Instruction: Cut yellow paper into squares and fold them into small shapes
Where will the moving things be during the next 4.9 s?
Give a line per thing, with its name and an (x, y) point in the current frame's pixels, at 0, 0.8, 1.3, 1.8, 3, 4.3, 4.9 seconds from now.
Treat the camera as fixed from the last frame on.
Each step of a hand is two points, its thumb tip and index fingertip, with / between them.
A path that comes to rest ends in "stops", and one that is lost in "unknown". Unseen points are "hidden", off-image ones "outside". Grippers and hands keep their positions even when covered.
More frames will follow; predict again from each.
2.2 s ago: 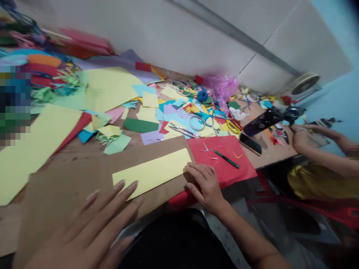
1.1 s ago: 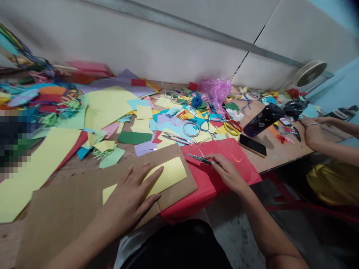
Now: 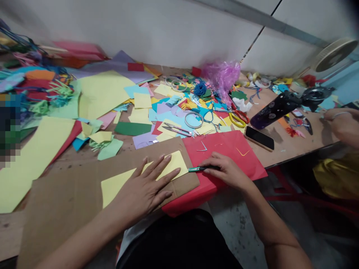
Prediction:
folded yellow paper strip: (146, 179) (146, 179) (147, 179) (151, 174) (156, 168) stops
green craft knife: (202, 169) (199, 173) (196, 175) (196, 170) (185, 177) (178, 179) (171, 183)
left hand: (173, 190)/(180, 170) (174, 194)/(181, 171) (176, 191)/(182, 169) (178, 183)/(184, 163) (170, 176)/(178, 161) (157, 176)/(167, 161) (158, 176)/(167, 159)
right hand: (205, 168)/(199, 167) (204, 173)/(198, 172) (202, 175)/(196, 173) (201, 171)/(196, 169) (191, 178)/(186, 175) (186, 179)/(181, 178) (181, 183)/(177, 182)

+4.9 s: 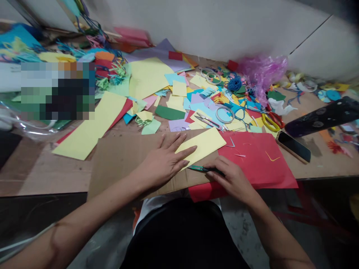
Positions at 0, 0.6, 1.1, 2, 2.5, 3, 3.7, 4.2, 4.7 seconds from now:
yellow paper strip: hidden hidden hidden (157, 135) (99, 122) stops
green craft knife: (204, 169) (196, 175) (193, 181) (206, 171) (204, 171) (208, 170) (215, 162) (215, 160) (218, 157)
left hand: (188, 160)/(197, 147) (187, 161)/(194, 146) (186, 160)/(192, 144) (150, 127)/(155, 136) (99, 119)/(87, 104) (179, 156)/(187, 137) (182, 142)/(192, 120) (181, 125)/(184, 117) (154, 133)/(151, 137)
right hand: (209, 172)/(205, 170) (203, 178)/(198, 175) (202, 183)/(197, 180) (214, 175)/(208, 172) (215, 176)/(208, 173) (218, 175)/(212, 170) (225, 167)/(220, 163) (225, 165)/(221, 161) (226, 162)/(221, 159)

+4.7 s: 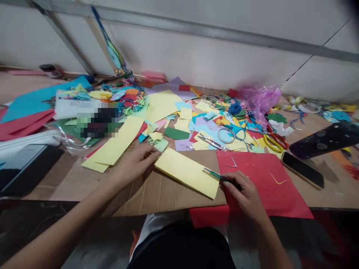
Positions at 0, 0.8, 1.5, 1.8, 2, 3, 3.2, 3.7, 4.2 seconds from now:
folded yellow paper strip: (187, 172) (187, 175) (177, 171) (175, 174) (173, 174) (169, 168) (175, 171) (180, 175) (180, 169)
green craft knife: (219, 176) (236, 168) stops
left hand: (162, 151)/(159, 154) (165, 166)/(171, 153) (155, 181)/(164, 159) (150, 179)/(160, 162) (145, 181)/(156, 178) (149, 180)/(153, 184) (146, 184)/(155, 185) (146, 188)/(157, 187) (156, 173)/(151, 183)
right hand: (226, 181)/(222, 178) (213, 175)/(211, 164) (183, 174)/(181, 171) (170, 172)/(172, 174) (170, 170)/(173, 174) (184, 169)/(182, 156) (209, 175)/(211, 158) (213, 183)/(211, 181) (210, 170)/(208, 174)

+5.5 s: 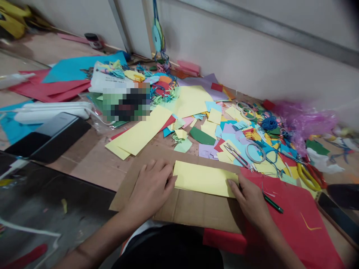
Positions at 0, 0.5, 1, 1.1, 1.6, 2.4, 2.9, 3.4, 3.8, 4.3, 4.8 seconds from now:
green craft knife: (268, 200) (268, 200) (268, 200) (268, 200) (268, 200) (268, 200) (268, 200) (268, 200) (268, 200) (268, 200) (260, 195)
left hand: (173, 173)/(168, 181) (172, 174)/(168, 179) (173, 179)/(182, 180) (172, 182)/(186, 181) (181, 208)/(195, 186) (178, 208)/(197, 195) (179, 210)/(195, 193) (177, 209)/(198, 198) (184, 212)/(196, 192) (165, 213)/(181, 190) (191, 203)/(206, 184)
right hand: (230, 180)/(238, 191) (229, 179)/(239, 191) (230, 179)/(237, 190) (229, 179)/(236, 189) (230, 179)/(234, 189) (221, 202)/(220, 181) (191, 230)/(196, 194) (221, 231)/(226, 202) (220, 231)/(227, 199) (229, 227)/(226, 202) (269, 205)/(263, 195)

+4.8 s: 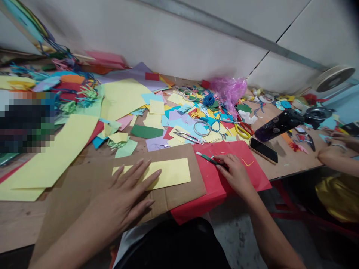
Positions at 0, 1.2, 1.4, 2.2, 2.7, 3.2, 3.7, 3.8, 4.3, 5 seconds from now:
green craft knife: (212, 160) (203, 167) (203, 168) (203, 171) (203, 172) (196, 177) (205, 170) stops
left hand: (149, 198)/(160, 175) (164, 181)/(169, 161) (166, 176)/(171, 158) (179, 188)/(184, 167) stops
right hand: (220, 164)/(215, 159) (206, 168)/(199, 166) (207, 169)/(200, 166) (208, 174)/(201, 171) (208, 174)/(201, 172) (205, 178)/(198, 177) (213, 173)/(206, 170) stops

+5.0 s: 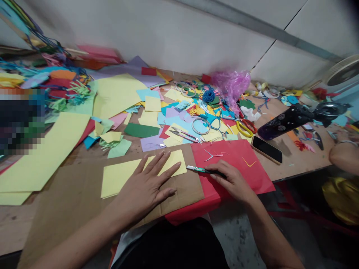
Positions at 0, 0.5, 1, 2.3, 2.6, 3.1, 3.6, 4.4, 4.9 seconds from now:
folded yellow paper strip: (145, 173) (145, 173) (145, 174) (154, 167) (155, 167) (160, 165) (162, 166) (164, 167) (168, 166)
green craft knife: (203, 170) (202, 171) (202, 173) (195, 174) (195, 176) (189, 176) (187, 177) (179, 182) (171, 186)
left hand: (176, 189)/(180, 164) (175, 189)/(180, 164) (175, 188)/(180, 164) (170, 175)/(180, 162) (168, 176)/(179, 163) (171, 171)/(181, 156) (166, 171)/(175, 158) (161, 170)/(169, 155) (165, 166)/(172, 151)
right hand: (212, 174)/(205, 170) (211, 175)/(204, 171) (208, 176)/(201, 173) (200, 177)/(191, 173) (200, 178)/(191, 174) (194, 179)/(185, 175) (192, 180)/(183, 176) (188, 183)/(179, 179) (180, 187)/(171, 185)

